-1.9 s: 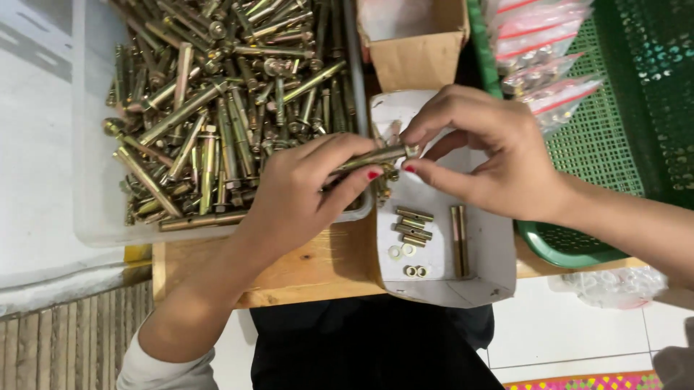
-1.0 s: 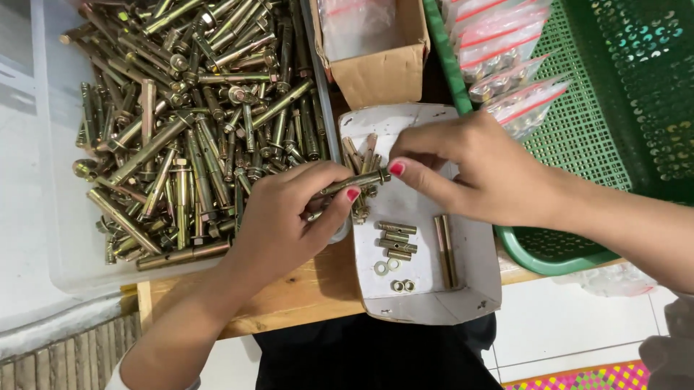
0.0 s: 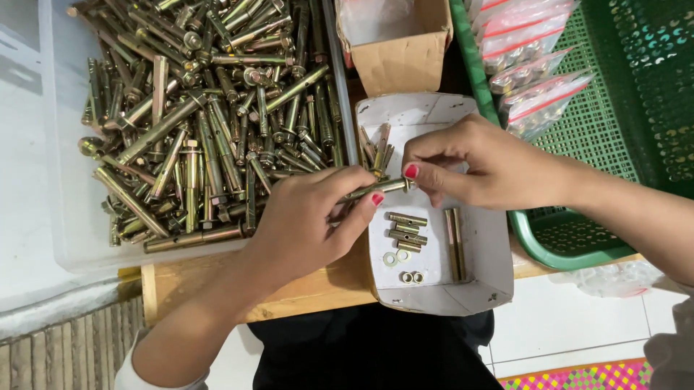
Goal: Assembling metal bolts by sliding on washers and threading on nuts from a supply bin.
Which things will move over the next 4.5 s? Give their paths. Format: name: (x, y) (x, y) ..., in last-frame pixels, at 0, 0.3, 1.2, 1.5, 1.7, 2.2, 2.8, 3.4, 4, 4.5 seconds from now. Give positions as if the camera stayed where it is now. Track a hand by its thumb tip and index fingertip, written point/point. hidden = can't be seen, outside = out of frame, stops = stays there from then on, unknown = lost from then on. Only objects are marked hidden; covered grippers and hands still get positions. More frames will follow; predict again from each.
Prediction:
long threaded anchor bolt: (371, 190) (367, 189) (364, 192) (363, 192) (358, 191) (351, 202) (354, 207) (352, 198) (336, 178) (354, 208)
small hex nut: (412, 183) (408, 182) (405, 187) (404, 189) (401, 184) (397, 199) (397, 197) (396, 195) hidden hidden
flat brass-coloured washer: (407, 184) (401, 181) (397, 186) (397, 188) (393, 183) (391, 199) (386, 207) (384, 196) (369, 168) (387, 205)
short metal spacer sleeve: (393, 185) (387, 185) (384, 188) (384, 189) (380, 186) (377, 201) (372, 208) (370, 196) (357, 172) (375, 207)
slotted metal expansion sleeve: (360, 193) (352, 193) (349, 196) (349, 195) (344, 194) (331, 204) (327, 202) (322, 199) (318, 184) (335, 209)
left hand: (372, 202)/(372, 188) (367, 200)/(370, 191) (363, 203)/(364, 201) (364, 206)/(365, 204) (367, 201)/(364, 207) (359, 208)/(353, 229) (352, 209)/(335, 237) (350, 200)/(339, 229) (343, 180)/(334, 211) (362, 211)/(354, 232)
right hand: (419, 177)/(436, 196) (417, 193)/(409, 175) (426, 197)/(411, 186) (421, 198)/(409, 184) (415, 198)/(405, 180) (400, 214)/(402, 209) (397, 206)/(393, 220) (398, 205)/(399, 182) (434, 255)/(421, 245) (430, 269)/(422, 269)

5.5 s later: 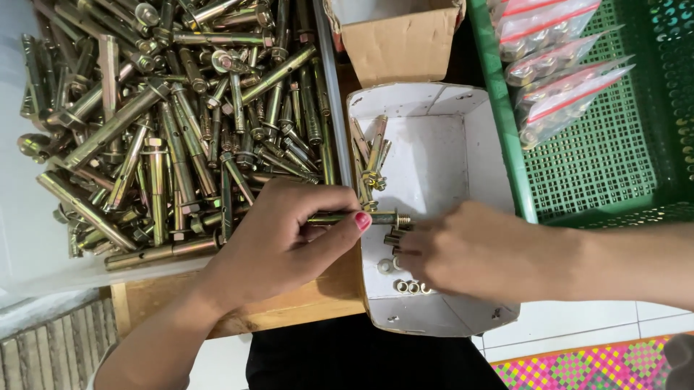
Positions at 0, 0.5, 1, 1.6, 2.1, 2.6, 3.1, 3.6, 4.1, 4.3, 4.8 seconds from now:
flat brass-coloured washer: (396, 219) (407, 228) (402, 247) (398, 263) (399, 264) (400, 265) (395, 275) stops
slotted metal expansion sleeve: (335, 219) (354, 229) (345, 225) stops
left hand: (367, 229)/(363, 243) (368, 241)/(359, 237) (363, 239)/(365, 235) stops
right hand: (442, 260)/(421, 261) (404, 242)/(401, 232) (440, 270)/(418, 268) (436, 276)/(426, 277) (432, 277)/(419, 270) (431, 278)/(417, 273) (432, 270)/(416, 265) (426, 266)/(415, 262) (429, 273)/(415, 269) (428, 274)/(406, 267) (433, 272)/(417, 267)

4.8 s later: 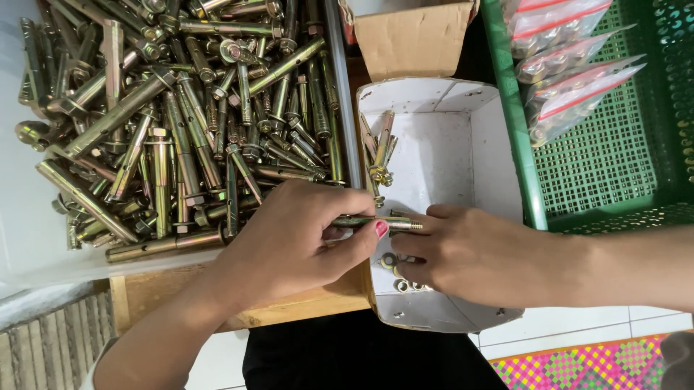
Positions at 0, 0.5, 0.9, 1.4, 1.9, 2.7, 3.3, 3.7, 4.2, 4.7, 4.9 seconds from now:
long threaded anchor bolt: (373, 223) (375, 215) (370, 211) (374, 214) (372, 215) (375, 213) (382, 207) (397, 193) (372, 184) (378, 163) (377, 168)
short metal spacer sleeve: (399, 224) (420, 212) (434, 204) (443, 238) hidden hidden hidden hidden (424, 170) stops
slotted metal expansion sleeve: (354, 221) (360, 216) (353, 212) (353, 213) (351, 214) (354, 211) (370, 206) (394, 191) (412, 179) (423, 217) (424, 219)
slotted metal expansion sleeve: hidden hidden (412, 220) (412, 220) (412, 210) (412, 196) (429, 154) stops
left hand: (374, 237)/(369, 241) (374, 227)/(357, 230) (371, 221)/(368, 227) (376, 222)/(366, 231) (375, 223)/(363, 234) (373, 226)/(368, 235) (379, 213)/(388, 173) (376, 205)/(380, 182) (362, 183)/(371, 169) (332, 163)/(341, 143) (338, 167)/(347, 150)
right hand: (439, 268)/(423, 262) (417, 244)/(402, 203) (447, 207)/(438, 183) (466, 231)/(448, 224) (426, 224)/(436, 219) (435, 200)/(428, 182) (420, 207)/(418, 188) (431, 194)/(424, 166) (450, 177)/(446, 161) (456, 208)/(452, 209) (431, 205)/(449, 199)

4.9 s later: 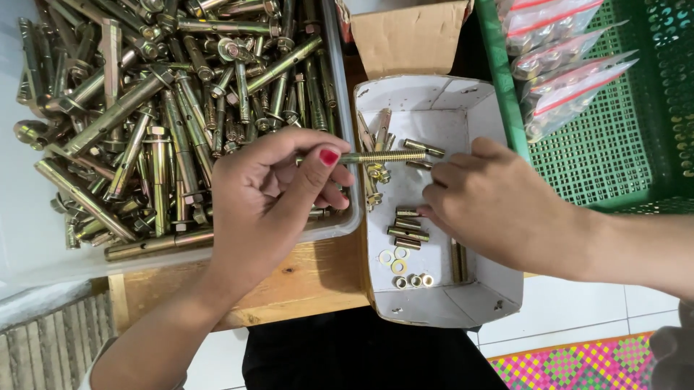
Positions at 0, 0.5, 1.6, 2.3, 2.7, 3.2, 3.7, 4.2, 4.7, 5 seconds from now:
long threaded anchor bolt: (374, 157) (385, 192) (471, 232) (468, 240) (466, 256) (458, 266) stops
left hand: (336, 163)/(345, 146) (369, 197)/(374, 185) (314, 155)/(357, 170) (313, 153)/(358, 174) (291, 153)/(315, 145) (256, 171)/(304, 156) (253, 126)/(296, 101) (280, 124)/(292, 140) (254, 107)/(267, 66) (242, 108)/(271, 77)
right hand: (427, 202)/(445, 196) (409, 214)/(403, 180) (493, 242)/(470, 237) (496, 284)/(502, 262) (482, 265)/(496, 261) (496, 260)/(455, 253) (383, 143)/(339, 130) (335, 122)/(330, 105) (306, 80)/(291, 61) (331, 85)/(290, 67)

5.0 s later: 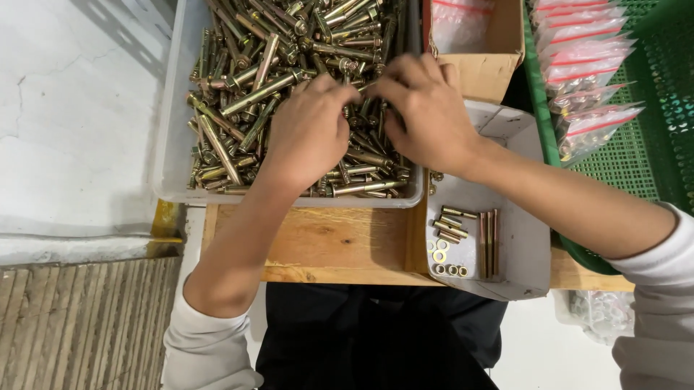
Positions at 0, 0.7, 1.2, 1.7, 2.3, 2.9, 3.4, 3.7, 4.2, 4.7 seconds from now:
left hand: (326, 117)/(353, 99) (337, 135)/(344, 118) (314, 114)/(325, 98) (302, 107)/(312, 93) (298, 91)/(310, 65) (340, 142)/(347, 127) (340, 147)/(344, 139) (345, 144)/(336, 134) (347, 101)/(334, 105) (355, 117)/(361, 100)
right hand: (400, 111)/(373, 93) (392, 133)/(382, 119) (384, 140)/(380, 130) (381, 142)/(374, 130) (384, 146)/(365, 127) (382, 118)/(366, 105) (394, 104)/(371, 69) (389, 129)/(373, 125) (381, 166)/(376, 129) (378, 151)/(371, 123)

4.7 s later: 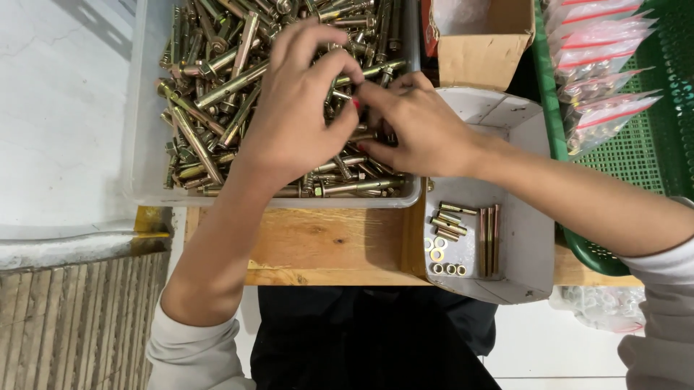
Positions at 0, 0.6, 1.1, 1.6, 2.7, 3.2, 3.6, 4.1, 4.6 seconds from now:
sleeve anchor bolt with nut: hidden hidden hidden hidden (386, 62) (423, 133) (436, 173) (427, 178) (428, 179)
left hand: (345, 106)/(351, 88) (321, 148)/(323, 80) (309, 129)/(318, 87) (318, 129)/(324, 98) (384, 104)/(381, 46) (430, 149)/(429, 162) (430, 188)/(441, 176) (422, 193)/(431, 179) (421, 197)/(429, 185)
right hand: (372, 142)/(363, 112) (358, 124)/(369, 120) (369, 143)/(356, 130) (369, 164)/(351, 153) (424, 38)/(414, 27) (481, 175)/(472, 167) (474, 173)/(472, 169) (461, 197)/(457, 167) (469, 179)/(461, 166)

